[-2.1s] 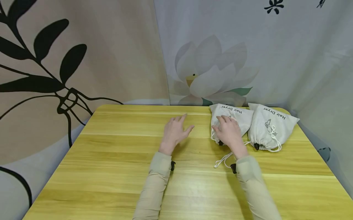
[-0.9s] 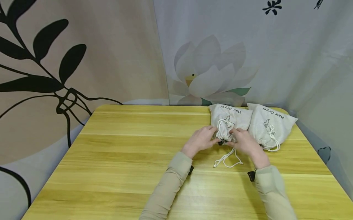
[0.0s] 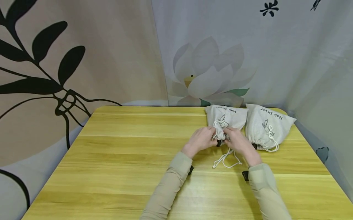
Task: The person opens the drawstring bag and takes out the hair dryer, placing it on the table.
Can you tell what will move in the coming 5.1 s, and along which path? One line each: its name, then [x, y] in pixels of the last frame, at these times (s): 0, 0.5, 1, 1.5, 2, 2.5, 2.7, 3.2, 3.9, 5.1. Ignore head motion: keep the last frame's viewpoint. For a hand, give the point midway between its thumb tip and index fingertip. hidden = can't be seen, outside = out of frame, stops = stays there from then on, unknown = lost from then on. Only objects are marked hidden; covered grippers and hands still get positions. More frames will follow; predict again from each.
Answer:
beige drawstring hair dryer bag: [225, 122] [216, 121] [204, 120] [193, 120] stops
left hand: [211, 139] [205, 139] [195, 138] [187, 139] [185, 139] [184, 139] [183, 139] [182, 138] [183, 137] [181, 134]
right hand: [221, 137] [213, 135] [202, 133] [195, 134] [195, 136] [197, 135] [197, 135] [199, 134] [198, 135] [203, 133]

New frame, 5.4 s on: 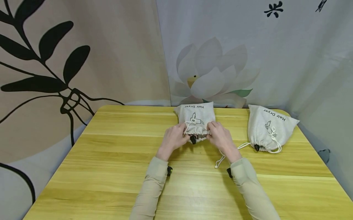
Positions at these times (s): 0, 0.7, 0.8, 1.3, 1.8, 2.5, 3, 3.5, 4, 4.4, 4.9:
left hand: [183, 134] [181, 133] [181, 133] [178, 132] [176, 132] [175, 131] stops
right hand: [206, 133] [207, 133] [207, 133] [210, 133] [210, 132] [212, 133] [213, 133] [216, 134] [215, 133] [204, 133] [191, 131]

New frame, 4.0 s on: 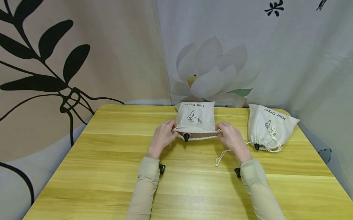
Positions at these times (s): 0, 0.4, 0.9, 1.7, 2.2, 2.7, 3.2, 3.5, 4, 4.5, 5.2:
beige drawstring hair dryer bag: [196, 120] [196, 121] [195, 121] [196, 120] [196, 122] [195, 122] [195, 124] [194, 127] stops
left hand: [172, 130] [173, 130] [173, 129] [190, 129] [181, 129] [183, 133] [179, 134] [175, 132] [173, 132] [172, 132] [166, 135]
right hand: [216, 133] [204, 133] [191, 130] [192, 119] [189, 125] [199, 123] [209, 120] [214, 119] [217, 121] [219, 122] [223, 123]

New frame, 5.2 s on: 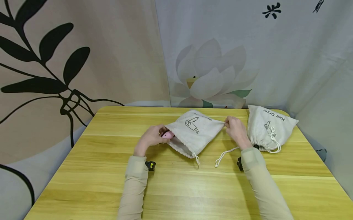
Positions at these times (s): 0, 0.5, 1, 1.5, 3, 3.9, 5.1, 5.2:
beige drawstring hair dryer bag: [194, 131] [193, 132] [192, 132] [193, 132] [190, 134] [188, 135] [191, 142] [192, 142]
pink hair dryer with black cord: [171, 135] [170, 135] [170, 133] [171, 132] [165, 135] [162, 135] [166, 135] [166, 135]
left hand: [166, 137] [167, 135] [166, 134] [168, 132] [161, 137] [157, 137] [162, 137] [162, 136]
right hand: [222, 124] [218, 123] [210, 130] [210, 133] [208, 134] [208, 134] [197, 131] [197, 131]

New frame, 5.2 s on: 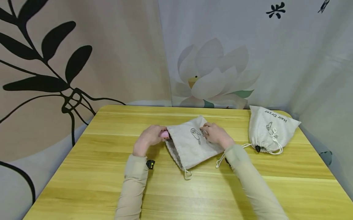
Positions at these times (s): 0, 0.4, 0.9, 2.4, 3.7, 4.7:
beige drawstring hair dryer bag: [192, 142] [193, 141] [193, 141] [193, 141] [192, 141] [191, 128]
left hand: [163, 136] [163, 134] [157, 137] [157, 142] [153, 145] [156, 138]

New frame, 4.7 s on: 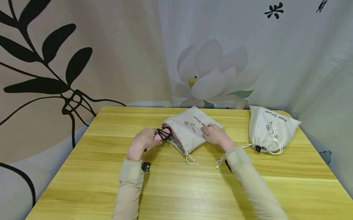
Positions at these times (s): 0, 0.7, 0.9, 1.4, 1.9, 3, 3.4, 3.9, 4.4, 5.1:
beige drawstring hair dryer bag: [191, 129] [192, 129] [192, 129] [192, 128] [194, 128] [193, 128] [193, 128] [193, 127] [193, 126] [198, 126]
pink hair dryer with black cord: [167, 133] [169, 135] [171, 137] [171, 137] [173, 138] [174, 138] [175, 137] [175, 138] [176, 140] [169, 143]
left hand: [156, 139] [154, 139] [152, 140] [152, 141] [152, 141] [152, 139] [154, 138] [153, 140] [151, 141] [145, 143]

